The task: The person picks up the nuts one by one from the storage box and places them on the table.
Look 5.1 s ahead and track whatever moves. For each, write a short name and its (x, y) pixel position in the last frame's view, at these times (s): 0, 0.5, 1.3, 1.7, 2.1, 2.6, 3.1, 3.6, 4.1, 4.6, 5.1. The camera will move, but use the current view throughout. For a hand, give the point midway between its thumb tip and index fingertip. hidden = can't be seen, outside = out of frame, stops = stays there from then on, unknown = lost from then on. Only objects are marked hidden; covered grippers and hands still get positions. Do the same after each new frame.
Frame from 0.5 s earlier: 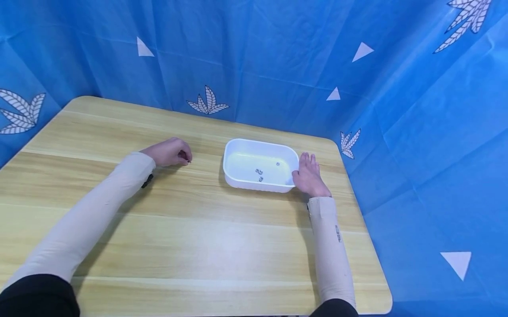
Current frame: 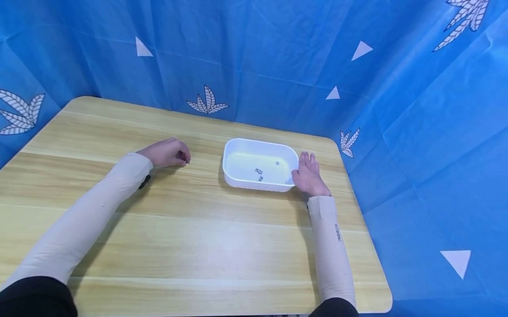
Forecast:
left hand: (183, 164) (183, 157) (189, 163) (195, 146) (213, 140) (237, 154) (245, 163) (249, 167) (251, 171) stops

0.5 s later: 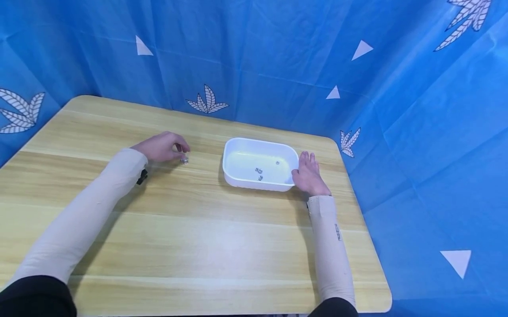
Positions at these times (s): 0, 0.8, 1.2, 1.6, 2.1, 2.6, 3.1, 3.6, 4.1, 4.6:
left hand: (183, 157) (189, 162) (195, 145) (213, 140) (237, 154) (245, 162) (249, 167) (251, 171) stops

